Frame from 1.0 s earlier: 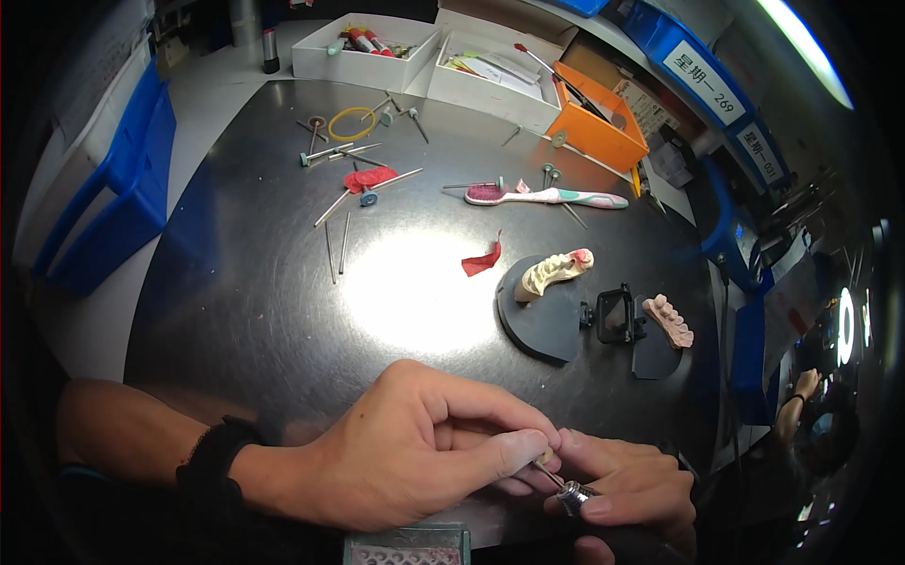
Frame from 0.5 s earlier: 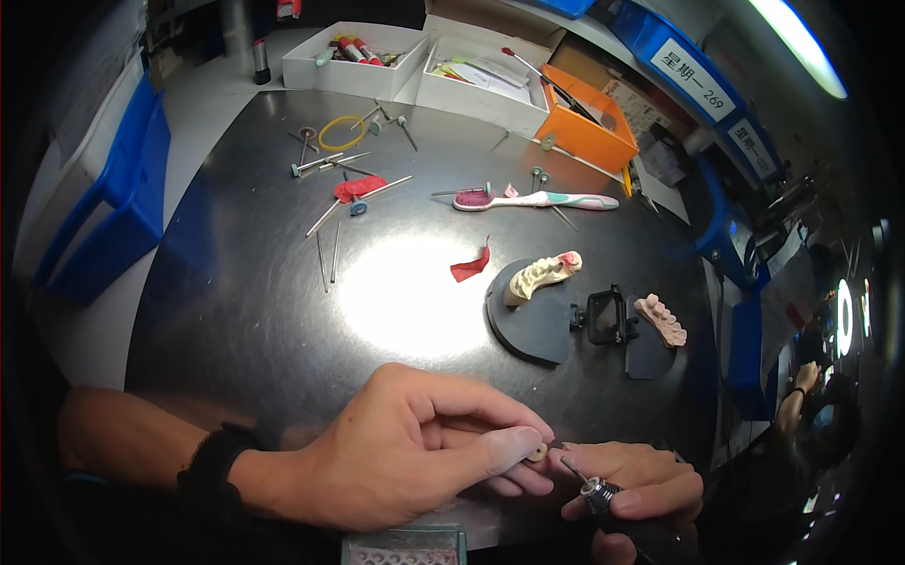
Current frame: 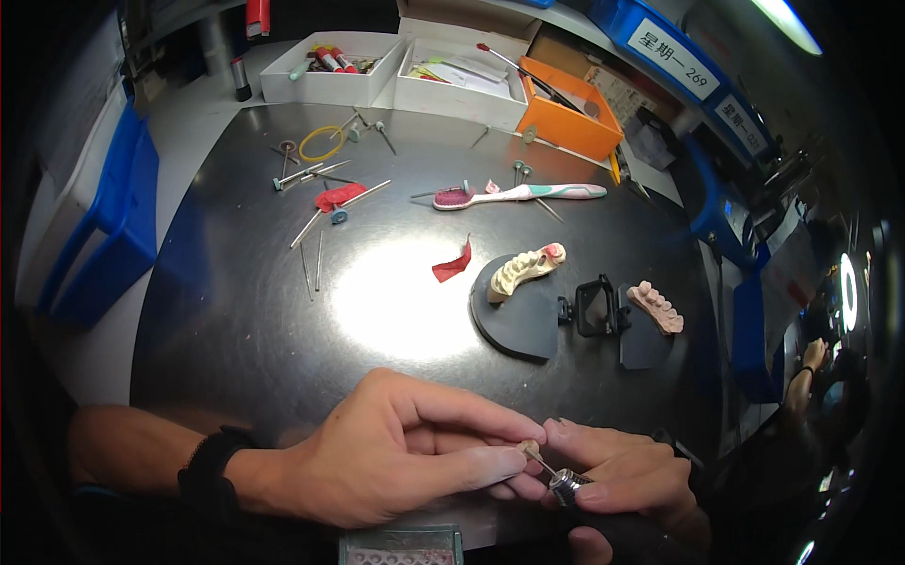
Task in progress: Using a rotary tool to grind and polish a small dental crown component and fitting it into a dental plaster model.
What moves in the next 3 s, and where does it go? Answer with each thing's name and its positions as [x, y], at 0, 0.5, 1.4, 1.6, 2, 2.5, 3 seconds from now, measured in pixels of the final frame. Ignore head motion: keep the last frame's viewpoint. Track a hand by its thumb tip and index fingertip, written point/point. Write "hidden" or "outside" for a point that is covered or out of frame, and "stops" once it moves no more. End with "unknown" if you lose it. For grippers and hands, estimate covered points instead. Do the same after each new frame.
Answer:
black rotary tool with metal tip: [604, 517] [599, 515] [621, 512] [620, 514] [644, 506] [640, 519] [647, 516]
left hand: [506, 464]/[538, 437] [506, 468]/[538, 437] [507, 476]/[535, 444] [510, 478]/[538, 446] [511, 483]/[535, 447] [507, 489]/[542, 448] [505, 482]/[538, 446]
right hand: [573, 537]/[590, 494] [564, 521]/[580, 488] [591, 538]/[610, 486] [596, 538]/[616, 483] [614, 531]/[633, 477] [606, 543]/[627, 493] [620, 546]/[645, 484]

